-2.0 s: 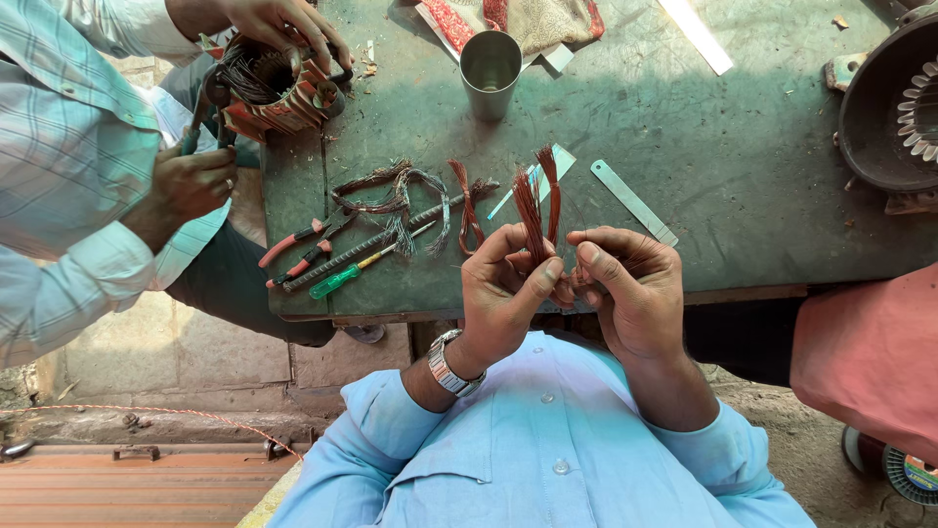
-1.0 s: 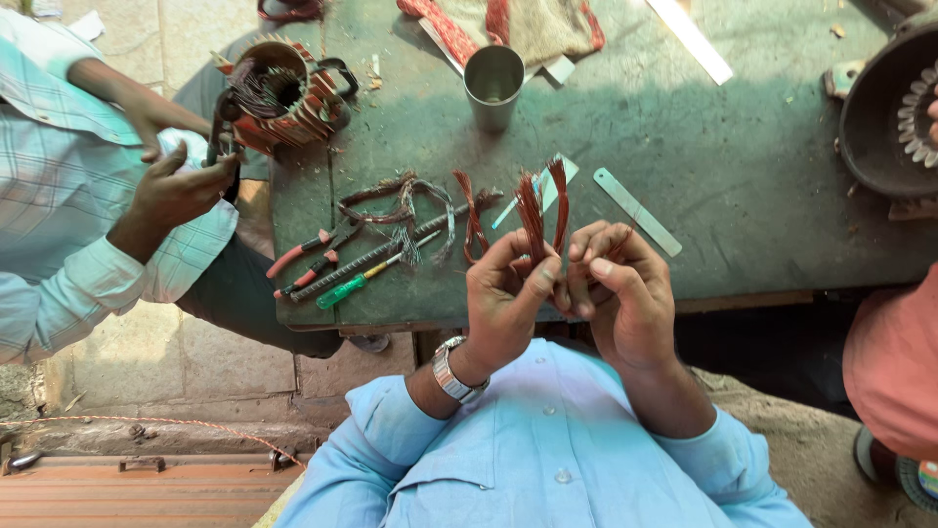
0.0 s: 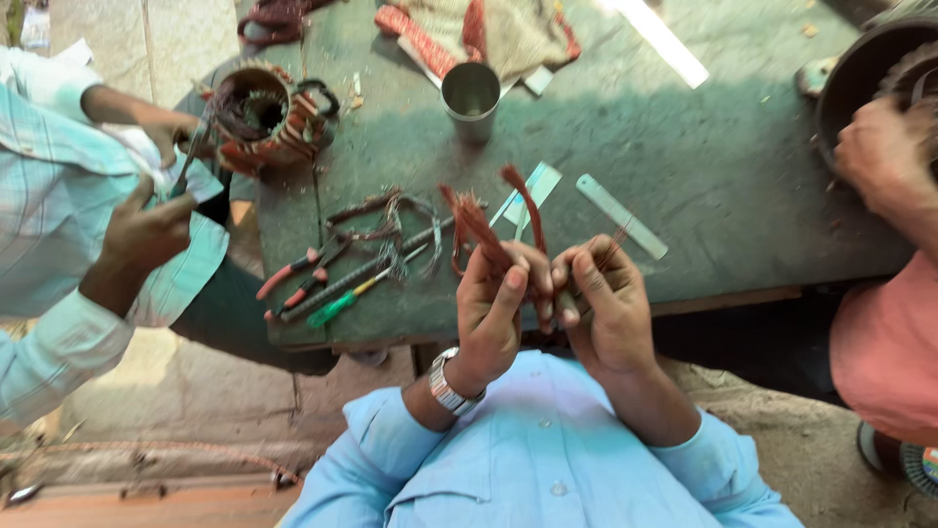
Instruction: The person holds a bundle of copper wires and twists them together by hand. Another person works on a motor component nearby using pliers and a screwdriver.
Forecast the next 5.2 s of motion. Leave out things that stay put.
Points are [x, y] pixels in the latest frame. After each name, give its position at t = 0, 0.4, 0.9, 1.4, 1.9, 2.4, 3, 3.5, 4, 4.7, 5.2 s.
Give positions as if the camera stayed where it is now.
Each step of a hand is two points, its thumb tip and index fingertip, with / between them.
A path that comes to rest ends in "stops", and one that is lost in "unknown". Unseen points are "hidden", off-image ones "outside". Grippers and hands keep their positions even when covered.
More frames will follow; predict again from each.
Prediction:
bundle of copper wires: [506, 257] [535, 273] [566, 227] [572, 234] [604, 227] [583, 226] [524, 255] [477, 260] [472, 249] [478, 246] [494, 245]
left hand: [513, 273]/[521, 267] [543, 296]/[553, 290] [570, 244]/[575, 243] [575, 239]/[579, 240] [610, 232]/[611, 239] [586, 237]/[591, 241] [530, 274]/[544, 265] [486, 280]/[489, 275] [464, 240]/[474, 254] [473, 249]/[484, 261] [504, 268]/[516, 266]
right hand: [587, 257]/[580, 264] [587, 259]/[579, 260] [865, 253]/outside outside outside outside [799, 313]/[809, 289] [554, 299]/[571, 292] [548, 290]/[548, 261] [548, 290]/[545, 267] [562, 276]/[549, 260]

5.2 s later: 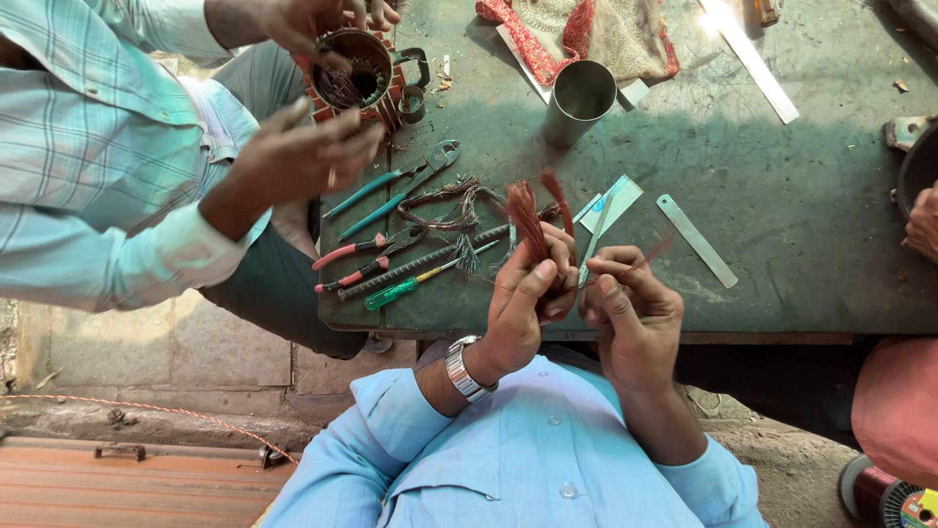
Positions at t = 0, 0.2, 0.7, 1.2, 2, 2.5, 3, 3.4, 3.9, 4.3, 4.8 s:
bundle of copper wires: [538, 242] [544, 238] [572, 245] [576, 242] [558, 245] [556, 243] stops
left hand: [548, 266]/[560, 266] [554, 258]/[567, 258] [589, 280]/[586, 274] [564, 255]/[574, 258] [578, 275]/[579, 266] [565, 269]/[576, 261] [565, 264]/[566, 255] [569, 267]/[568, 259] [577, 277]/[570, 269] stops
right hand: [603, 283]/[591, 265] [603, 286]/[587, 269] [589, 268]/[587, 247] [601, 258]/[592, 250] [594, 261]/[587, 256] [599, 257]/[592, 256] [612, 264]/[605, 263] [591, 268]/[588, 248] [595, 265]/[594, 260] [596, 267]/[593, 261] [599, 266]/[593, 241]

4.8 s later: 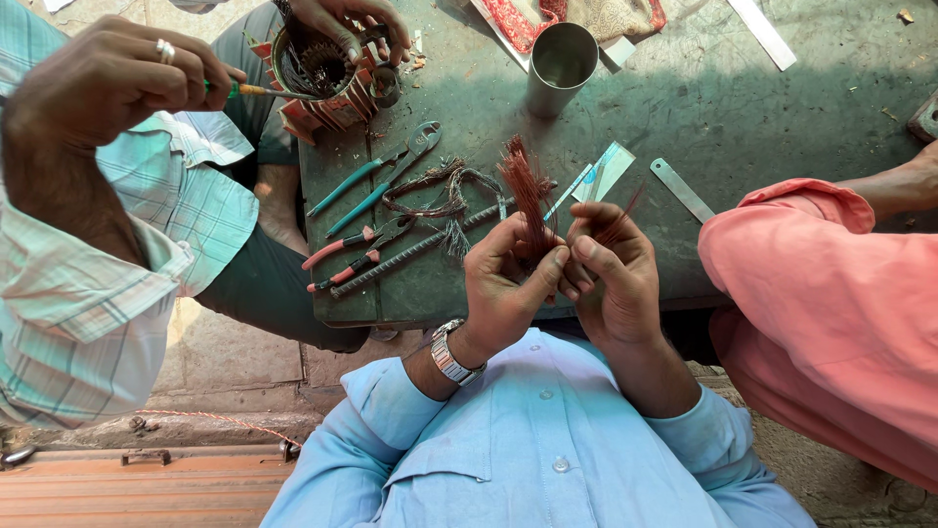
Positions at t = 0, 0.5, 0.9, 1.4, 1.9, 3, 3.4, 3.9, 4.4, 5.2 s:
right hand: [589, 243]/[581, 218] [598, 237]/[593, 244] [584, 241]/[580, 234] [598, 240]/[584, 234] [597, 234]/[587, 230] [582, 238]/[578, 231] [581, 237]/[577, 232] [593, 236]/[587, 220] [586, 229]/[577, 224] [590, 226]/[582, 225]

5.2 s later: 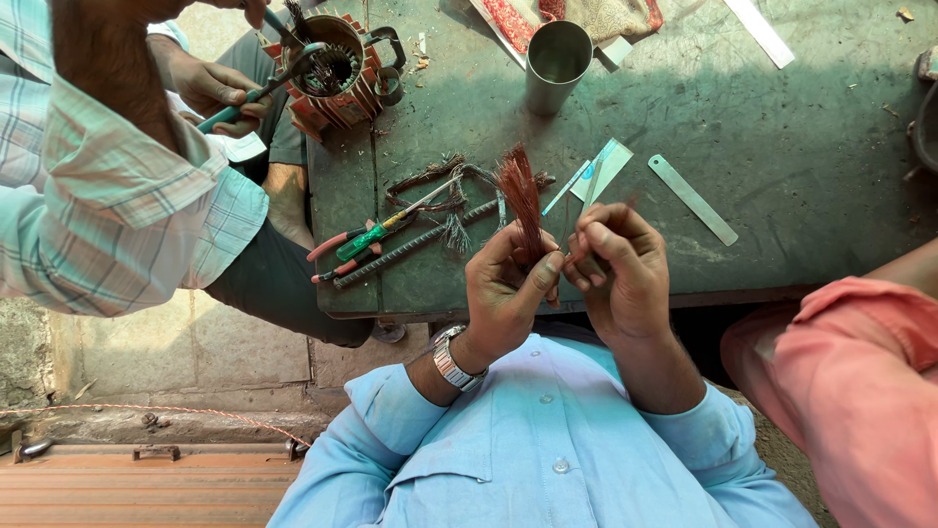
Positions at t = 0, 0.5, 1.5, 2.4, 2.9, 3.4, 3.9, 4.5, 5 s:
bundle of copper wires: [532, 227] [533, 226] [530, 226] [532, 223] [536, 226] [538, 225] [519, 217] [555, 222] [537, 217]
left hand: [555, 258]/[554, 247] [557, 259]/[555, 246] [554, 253]/[552, 242] [542, 249]/[544, 240] [549, 257]/[546, 251] [549, 252]/[548, 246] [522, 229]/[528, 224] [558, 245]/[556, 241] [553, 238]/[553, 231]
right hand: [599, 228]/[591, 227] [581, 235]/[572, 223] [603, 231]/[593, 228] [583, 237]/[589, 243] [568, 245]/[563, 241] [570, 242]/[565, 233] [576, 243]/[570, 240] [582, 235]/[579, 232] [587, 224]/[573, 222]

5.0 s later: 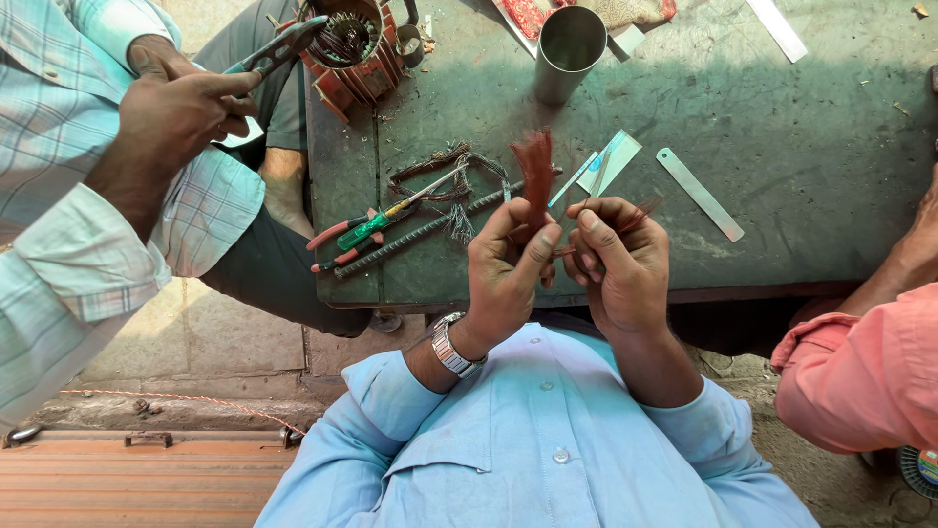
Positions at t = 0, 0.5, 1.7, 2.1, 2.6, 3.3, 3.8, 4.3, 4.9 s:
right hand: [589, 217]/[575, 214] [580, 222]/[574, 215] [577, 230]/[573, 219] [577, 228]/[573, 220] [573, 229]/[568, 221] [577, 222]/[576, 214] [581, 222]/[577, 215] [575, 227]/[571, 214] [584, 220]/[581, 230]

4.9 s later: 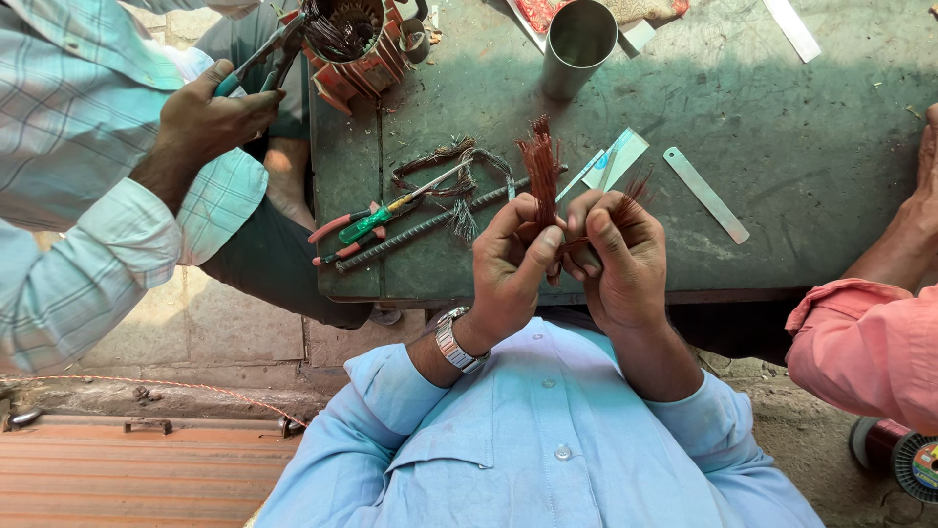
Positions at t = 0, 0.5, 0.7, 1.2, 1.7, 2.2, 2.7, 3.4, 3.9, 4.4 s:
bundle of copper wires: [547, 205] [557, 210] [555, 210] [546, 205] [557, 208] [558, 206] [555, 206] [562, 207] [571, 212] [576, 212]
left hand: [553, 233]/[557, 226] [562, 238]/[559, 237] [560, 237]/[561, 233] [559, 231]/[556, 222] [570, 237]/[566, 232] [567, 231]/[565, 230] [565, 231]/[564, 227] [573, 236]/[570, 230] [581, 242]/[576, 236] [582, 240]/[577, 236]
right hand: [597, 217]/[592, 226] [581, 217]/[577, 211] [585, 216]/[580, 211] [608, 214]/[601, 216] [596, 220]/[593, 217] [599, 217]/[593, 214] [596, 221]/[590, 217] [594, 224]/[589, 204] [592, 221]/[590, 215] [594, 219]/[591, 213]

